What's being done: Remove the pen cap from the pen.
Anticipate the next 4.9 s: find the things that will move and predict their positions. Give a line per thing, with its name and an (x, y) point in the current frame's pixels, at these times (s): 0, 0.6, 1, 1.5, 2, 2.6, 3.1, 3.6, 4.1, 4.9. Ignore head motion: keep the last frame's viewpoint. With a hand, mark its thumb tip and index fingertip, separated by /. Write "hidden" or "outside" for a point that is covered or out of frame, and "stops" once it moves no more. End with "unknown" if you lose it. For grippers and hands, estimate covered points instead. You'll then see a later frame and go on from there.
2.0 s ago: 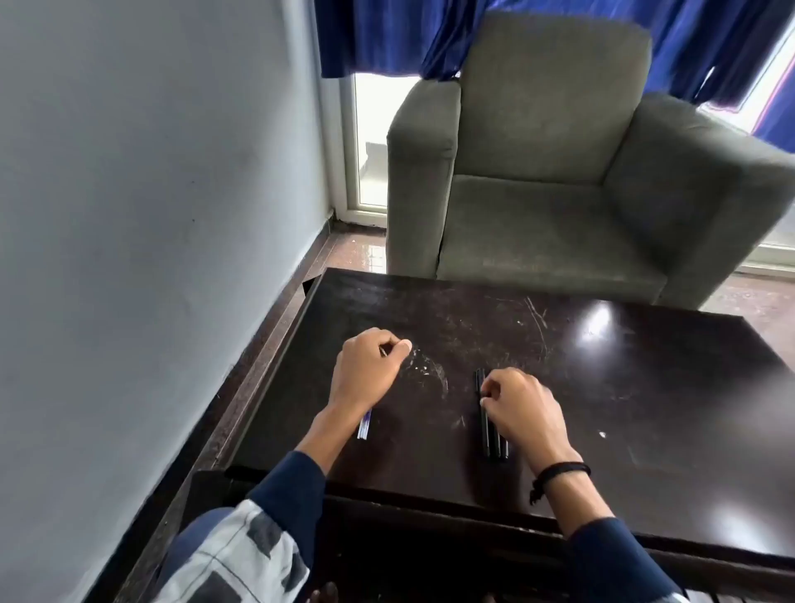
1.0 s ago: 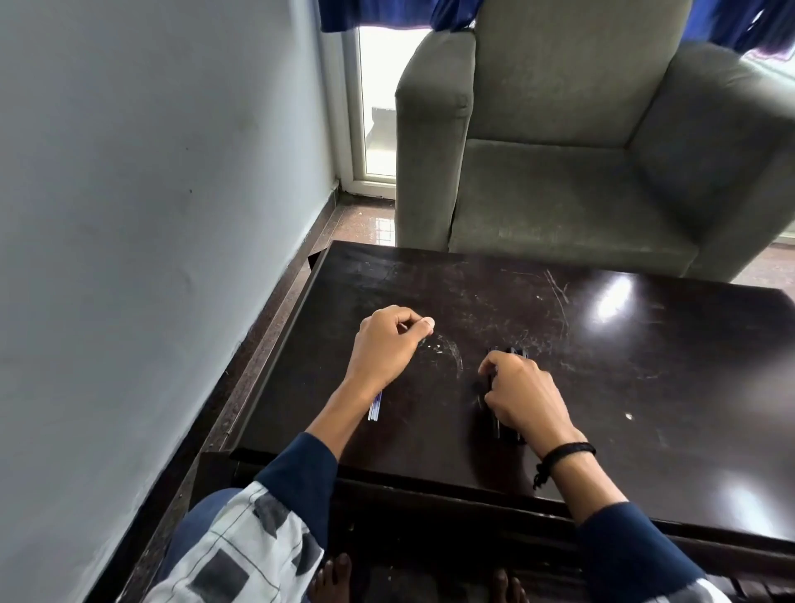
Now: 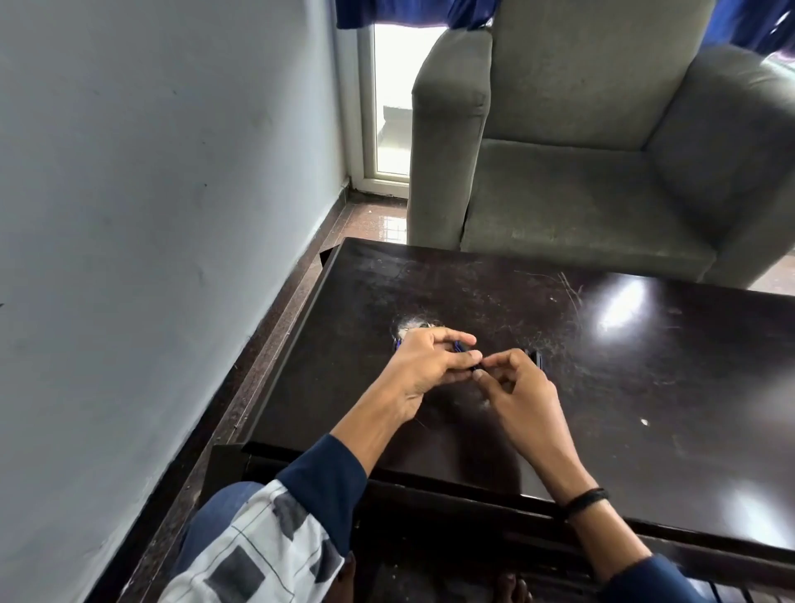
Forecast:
black pen barrel: hidden (483, 366) (470, 361) (512, 394) (496, 391) (482, 394) (479, 398) (477, 400) (470, 393) (467, 394)
black pen cap: (465, 351) (460, 345) (449, 340) (443, 362) (437, 384) hidden hidden hidden hidden hidden
black pen grip with blue tip: hidden hidden hidden (511, 335) (511, 337) (509, 349) (503, 347) stops
left hand: (478, 360)/(476, 346) (468, 343)/(471, 341) (454, 332)/(456, 331) (455, 374)/(440, 350) (464, 337)/(450, 355) (490, 395)/(488, 395) (485, 387)/(494, 392) (480, 388)/(491, 395) (492, 378)/(493, 370) (483, 375)/(491, 376)
right hand: (475, 374)/(482, 370) (473, 355)/(483, 380) (463, 362)/(467, 375) (504, 339)/(496, 346) (502, 339)/(496, 344) (498, 338)/(498, 358) (501, 339)/(489, 351) (491, 344)/(491, 347) (499, 348)/(498, 341) (492, 346)/(503, 335)

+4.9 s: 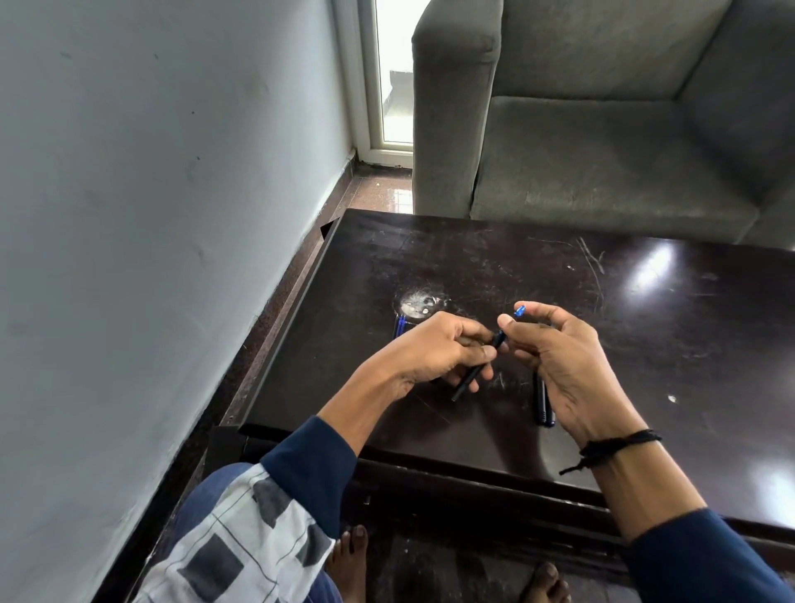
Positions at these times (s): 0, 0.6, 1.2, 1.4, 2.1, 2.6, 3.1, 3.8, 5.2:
black pen grip with blue tip: (512, 320) (512, 321) (514, 321) (516, 322) (516, 322) (518, 324) (519, 325) (553, 310) (520, 340)
right hand: (500, 319)/(513, 307) (503, 331)/(514, 308) (500, 324)/(518, 301) (505, 329)/(518, 306) (500, 324)/(518, 300) (500, 329)/(518, 303) (507, 334)/(518, 305) (544, 311)/(565, 284) (509, 311)/(511, 321)

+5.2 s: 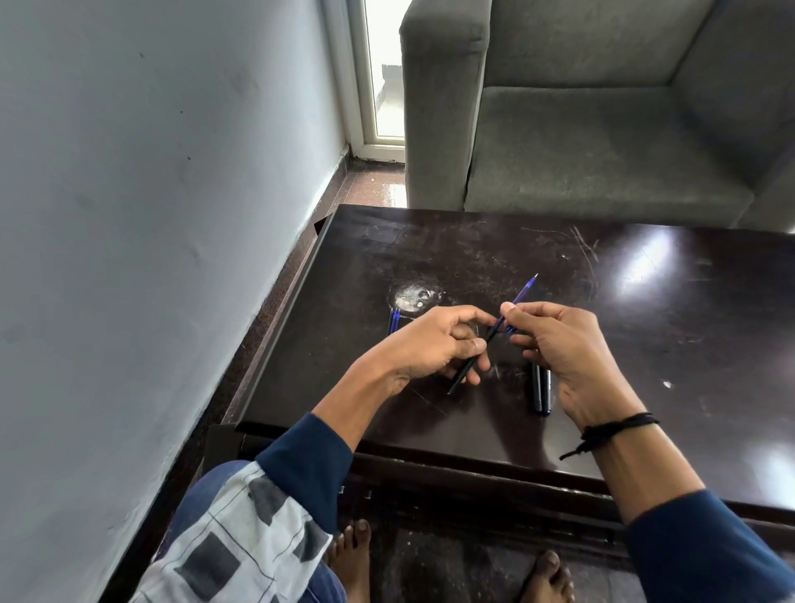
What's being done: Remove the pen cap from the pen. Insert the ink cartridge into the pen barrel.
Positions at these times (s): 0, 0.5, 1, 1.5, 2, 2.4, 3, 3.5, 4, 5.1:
black pen barrel: (471, 362) (471, 364) (464, 351) (441, 332) (376, 309) (358, 329) (354, 332) (354, 332) (359, 333) (374, 344)
black pen grip with blue tip: (512, 329) (520, 326) (508, 333) (496, 339) (485, 346) (450, 341) stops
blue ink cartridge: (504, 316) (526, 298) (576, 362) (558, 375) (518, 363) stops
blue ink cartridge: hidden hidden hidden hidden (389, 349) (389, 349) (389, 349) (397, 352) (409, 356) (458, 305)
left hand: (480, 341)/(498, 328) (481, 343)/(500, 333) (470, 332)/(491, 322) (444, 315)/(461, 305) (380, 291)/(395, 281) (363, 313)/(375, 306) (361, 325)/(377, 318) (363, 324)/(378, 318) (369, 326)/(385, 319) (389, 338)/(407, 329)
right hand: (501, 301)/(504, 312) (513, 295)/(516, 308) (560, 362)/(587, 365) (556, 357)/(582, 360) (486, 370)/(478, 346) (454, 356)/(467, 343) (388, 366)/(374, 365) (400, 367)/(386, 369) (417, 382)/(394, 376) (443, 315)/(437, 316)

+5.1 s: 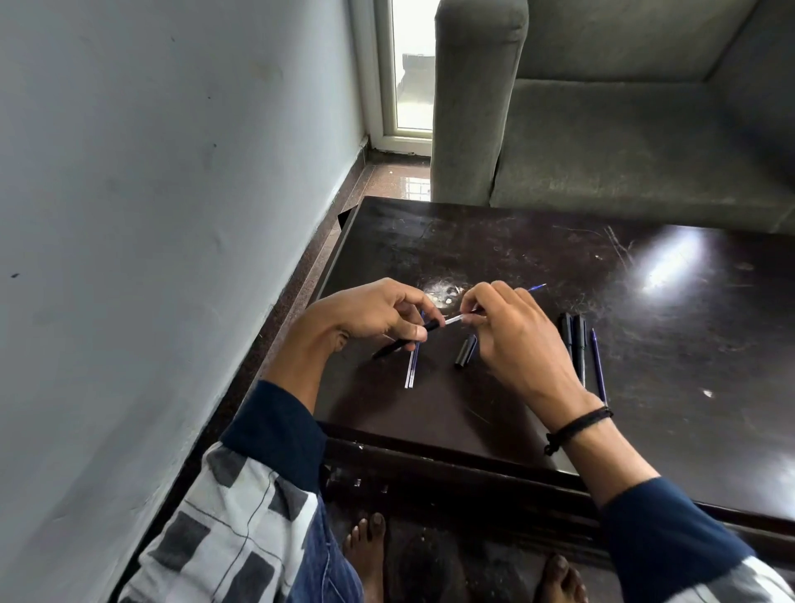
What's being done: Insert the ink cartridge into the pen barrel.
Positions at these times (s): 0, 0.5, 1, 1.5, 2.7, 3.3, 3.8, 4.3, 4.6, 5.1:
black pen barrel: (406, 341) (410, 345) (411, 347) (412, 346) (427, 347) stops
black pen grip with blue tip: (500, 345) (500, 345) hidden hidden (543, 330) (531, 330) (522, 311) (512, 315) (511, 318) (503, 323)
blue ink cartridge: (494, 303) (478, 315) (464, 323) (457, 327) (452, 333) (457, 335) stops
left hand: (421, 335)/(440, 326) (424, 341)/(441, 333) (426, 343)/(440, 332) (427, 345)/(442, 332) (435, 345)/(450, 333) (439, 347)/(454, 334) stops
right hand: (479, 314)/(472, 314) (470, 332)/(457, 316) (470, 330)/(457, 321) (475, 320)/(464, 321) (558, 335)/(545, 326) (540, 343)/(522, 321) (517, 311)/(519, 302) (510, 315)/(509, 308) (509, 319)/(508, 310) (498, 322)/(501, 314)

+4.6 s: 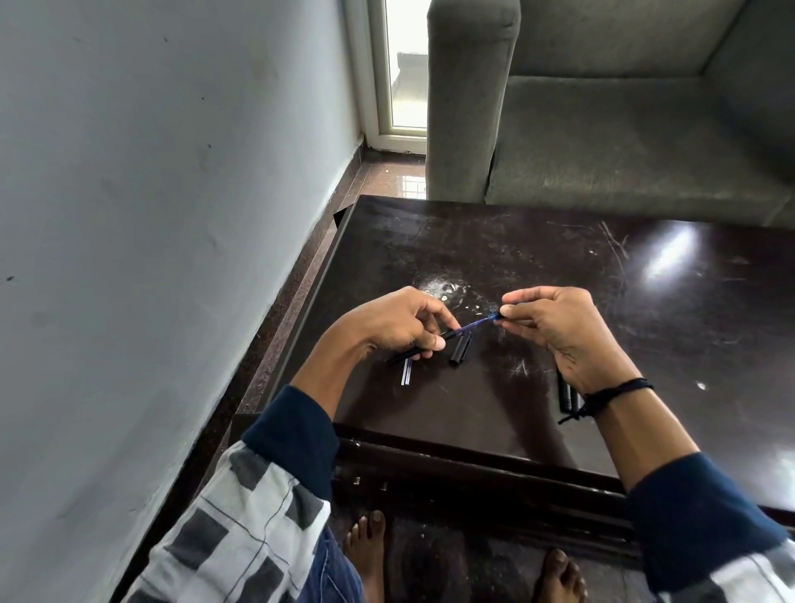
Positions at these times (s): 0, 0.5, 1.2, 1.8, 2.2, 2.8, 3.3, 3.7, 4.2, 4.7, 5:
black pen barrel: (422, 348) (423, 347) (426, 342) (425, 336) stops
black pen grip with blue tip: (503, 313) (495, 318) (473, 326) stops
left hand: (434, 345)/(449, 332) (439, 347)/(453, 333) (445, 343)/(460, 326) (444, 342)/(459, 332) (446, 337)/(459, 326) stops
right hand: (503, 315)/(503, 306) (493, 318)/(495, 310) (478, 324)/(485, 319) (480, 331)/(484, 321) (483, 328)/(484, 323) (483, 325)/(486, 331) (481, 316)/(487, 334) (481, 323)/(487, 330) stops

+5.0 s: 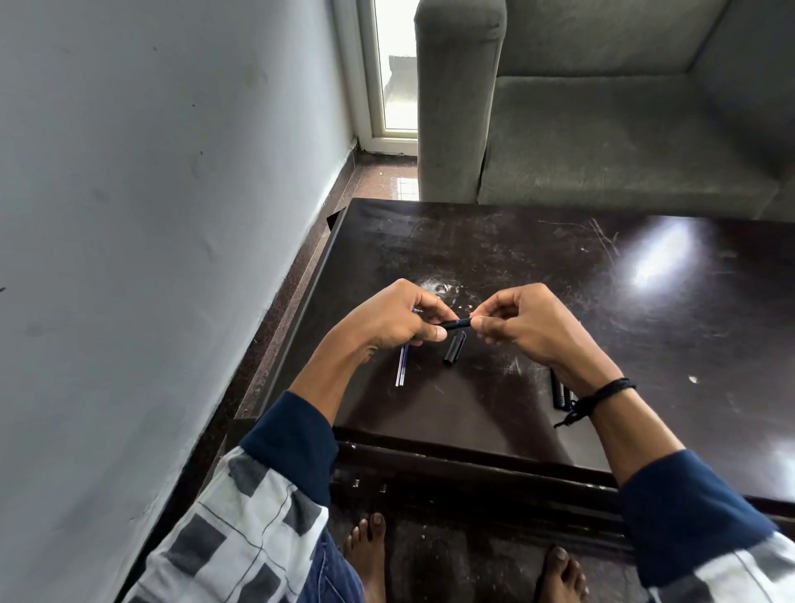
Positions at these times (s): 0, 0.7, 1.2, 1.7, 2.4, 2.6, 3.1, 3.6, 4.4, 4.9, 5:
black pen barrel: (417, 331) (416, 331) (418, 333) (419, 333) (419, 332) (419, 331) (419, 332) (420, 329) (388, 321) (401, 331) (401, 332)
black pen cap: (455, 348) (455, 348) (455, 348) (455, 348) (455, 348) (455, 348) (455, 348) (455, 348) (466, 354) (488, 327) (486, 326)
black pen grip with blue tip: (467, 322) (463, 323) (463, 327) (464, 327) (471, 324) (467, 326) (469, 326) (469, 324) (437, 310) (451, 326) (451, 327)
left hand: (440, 336)/(456, 324) (439, 335)/(452, 325) (440, 339)/(454, 327) (443, 338)/(457, 326) (440, 338)/(455, 328) (441, 336)/(455, 327) (440, 337)/(454, 330) (443, 335)/(457, 323) (403, 324)/(417, 315) (419, 334)/(433, 327) (421, 334)/(434, 327)
right hand: (472, 324)/(475, 327) (466, 324)/(469, 328) (467, 324)/(470, 332) (463, 327)/(475, 336) (468, 336)/(473, 329) (469, 330)/(476, 335) (471, 334)/(474, 333) (476, 327)/(476, 330) (465, 361)/(454, 350) (480, 333)/(480, 325) (478, 333)/(478, 325)

